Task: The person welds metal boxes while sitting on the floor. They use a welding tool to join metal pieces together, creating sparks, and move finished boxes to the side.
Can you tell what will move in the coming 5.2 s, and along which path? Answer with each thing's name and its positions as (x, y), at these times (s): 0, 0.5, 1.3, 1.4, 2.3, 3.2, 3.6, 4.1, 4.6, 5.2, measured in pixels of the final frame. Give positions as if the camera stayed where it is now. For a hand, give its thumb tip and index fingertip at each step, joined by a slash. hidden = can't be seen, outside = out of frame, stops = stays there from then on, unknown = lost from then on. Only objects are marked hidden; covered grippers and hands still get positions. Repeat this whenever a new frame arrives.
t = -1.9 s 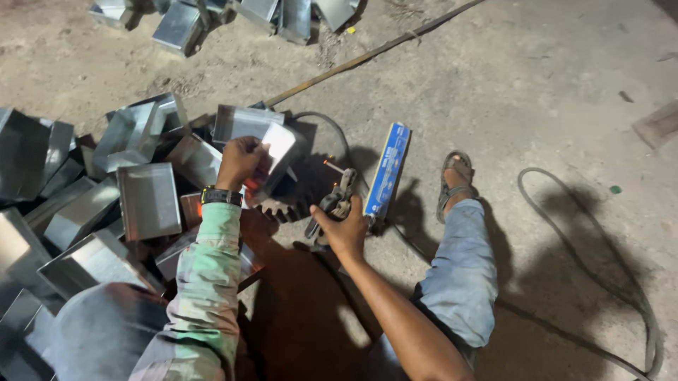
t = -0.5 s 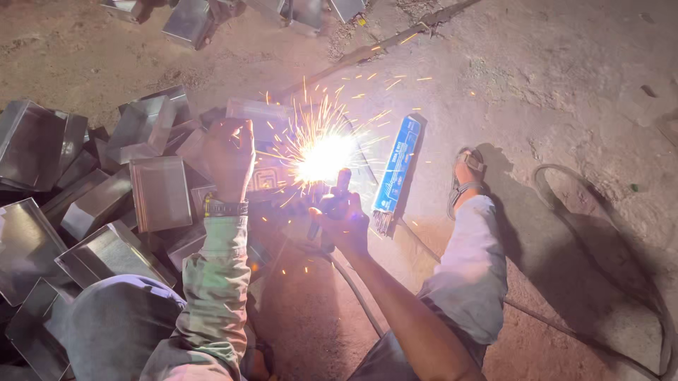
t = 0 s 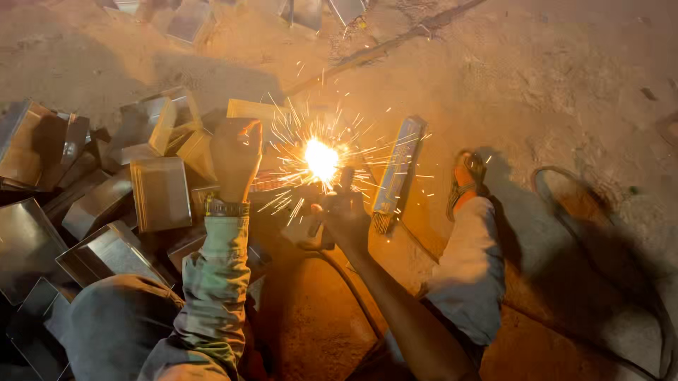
welding electrode holder: (337, 199) (360, 190) (366, 191) (363, 193) (350, 196) (339, 194) (337, 194) (335, 194) (342, 188) (340, 189)
sheet metal box: (257, 116) (257, 116) (257, 116) (257, 116) (267, 119) (288, 153) stops
left hand: (264, 127)/(258, 120) (290, 178)/(290, 160) (213, 4)/outside (234, 77)/(228, 61) (267, 133)/(266, 136) (281, 153)/(279, 157) (248, 169)/(241, 170) (242, 175)/(234, 175) (258, 156)/(251, 158) (285, 141)/(279, 141)
right hand: (317, 206)/(343, 195) (339, 187)/(363, 190) (348, 185)/(372, 188) (345, 185)/(368, 191) (332, 194)/(353, 197) (318, 200)/(344, 200) (319, 206)/(338, 196) (316, 203)/(338, 190) (323, 195)/(344, 186) (320, 194)/(343, 193)

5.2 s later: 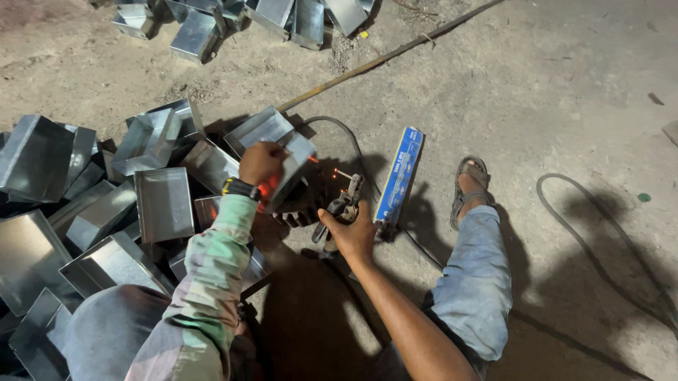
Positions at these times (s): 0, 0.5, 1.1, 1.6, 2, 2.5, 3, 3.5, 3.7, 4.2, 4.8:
sheet metal box: (286, 167) (292, 183) (286, 180) (290, 183) (288, 181) (291, 182) (293, 183) (283, 184) (285, 189) (283, 174) (284, 174)
left hand: (286, 155)/(280, 156) (300, 173)/(296, 170) (273, 150)/(263, 141) (279, 192)/(279, 179) (279, 194)/(280, 172) (281, 175)/(282, 167) (279, 181)/(285, 158) (286, 200)/(286, 200) (294, 200)/(293, 198) (272, 169)/(272, 165) (246, 179)/(238, 180)
right hand: (321, 213)/(345, 210) (316, 217)/(342, 211) (314, 221)/(337, 210) (318, 216)/(344, 199) (312, 216)/(338, 208) (314, 218)/(335, 200) (317, 211)/(339, 198) (323, 206)/(346, 202) (322, 207)/(344, 203) (316, 213)/(340, 207) (314, 218)/(338, 209)

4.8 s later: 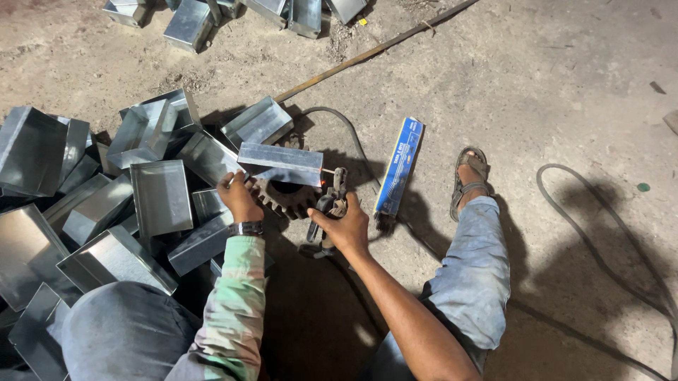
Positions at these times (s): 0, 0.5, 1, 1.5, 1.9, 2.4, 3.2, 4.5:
sheet metal box: (281, 165) (281, 165) (281, 165) (276, 167) (280, 156) (291, 181) (285, 176) (285, 176)
left hand: (240, 172)/(232, 173) (239, 174)/(228, 172) (244, 175)/(234, 174) (258, 160)/(255, 158) (277, 146)/(274, 147) (297, 168)/(293, 165) (245, 129)/(243, 125) (266, 150)/(257, 139)

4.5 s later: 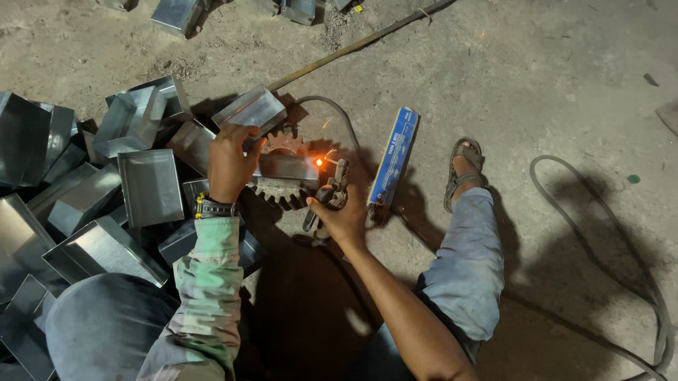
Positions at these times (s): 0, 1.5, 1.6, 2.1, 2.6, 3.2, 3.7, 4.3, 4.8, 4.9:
left hand: (264, 141)/(255, 130) (266, 163)/(278, 153) (266, 162)/(276, 152) (275, 158)/(279, 151) (268, 165)/(279, 153) (273, 162)/(278, 157) (270, 161)/(279, 152) (271, 164)/(280, 156) (273, 159)/(277, 154) (274, 164)/(280, 156)

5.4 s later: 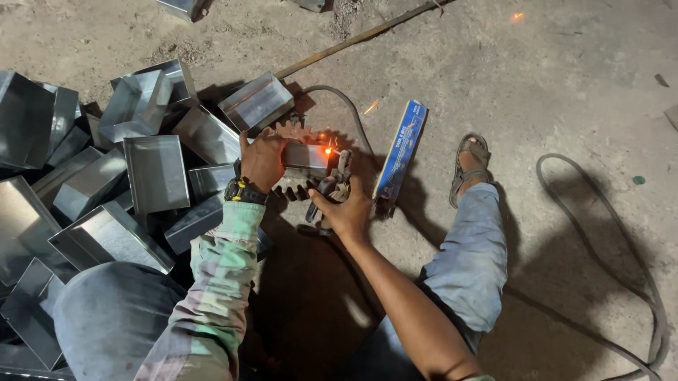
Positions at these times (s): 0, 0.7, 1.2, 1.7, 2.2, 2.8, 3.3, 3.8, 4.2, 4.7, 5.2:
welding electrode holder: (332, 184) (329, 183) (330, 183) (330, 182) (329, 183) (333, 191) (347, 175) (352, 176) (378, 174) (364, 180) (384, 177)
sheet metal box: (293, 156) (293, 155) (293, 155) (293, 155) (293, 155) (295, 155) (296, 155) (292, 156) (278, 117) outside hidden
sheet metal box: (256, 103) (256, 103) (256, 103) (256, 103) (256, 103) (256, 103) (256, 103) (256, 103) (256, 103) (256, 103) (248, 84)
left hand: (278, 153)/(288, 143) (273, 156)/(289, 142) (276, 150)/(284, 144) (272, 158)/(283, 147) (273, 158)/(287, 143) (279, 154)/(285, 146) (279, 150)/(287, 142) (284, 161)/(289, 156) (270, 103)/(266, 87) (244, 63)/(246, 52) (270, 117)/(265, 104)
right hand: (312, 190)/(338, 180) (309, 191)/(338, 184) (310, 191)/(340, 175) (311, 190)/(337, 180) (310, 191)/(338, 183) (312, 193)/(338, 178) (326, 179)/(355, 163) (337, 168)/(362, 170) (371, 162)/(389, 165) (355, 164)/(370, 170) (386, 165)/(392, 166)

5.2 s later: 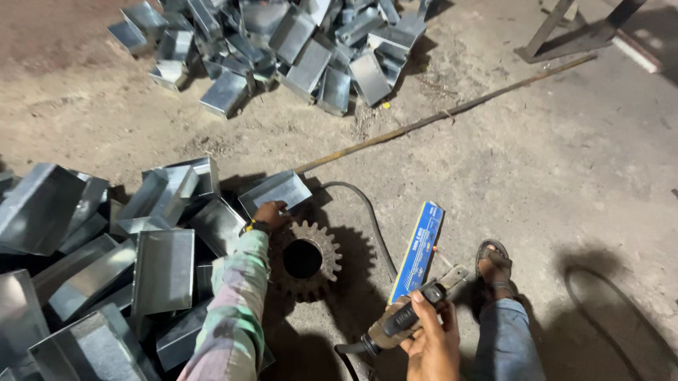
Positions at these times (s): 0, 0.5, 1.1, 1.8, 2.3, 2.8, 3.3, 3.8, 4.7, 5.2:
welding electrode holder: (415, 311) (396, 313) (351, 293) (351, 289) (352, 297) (352, 295) (358, 287) (353, 288) (346, 294) hidden
sheet metal box: (275, 195) (276, 173) (300, 246) (307, 244) (302, 240) (302, 240) (302, 242) (305, 259) (302, 265) hidden
left hand: (292, 217)/(288, 204) (284, 188)/(276, 188) (310, 236)/(313, 235) (285, 233)/(279, 232) (254, 244)/(244, 239) (262, 246)/(255, 240) (286, 226)/(281, 218) (320, 245)/(317, 241) (279, 214)/(280, 207) (270, 213)/(270, 207)
right hand: (418, 299)/(423, 296) (393, 305)/(398, 296) (334, 294)/(366, 288) (331, 299)/(354, 289) (335, 302)/(352, 283) (334, 298)/(348, 281) (341, 292)/(360, 279) (334, 296)/(368, 286) (327, 298)/(348, 287) (332, 302)/(350, 293)

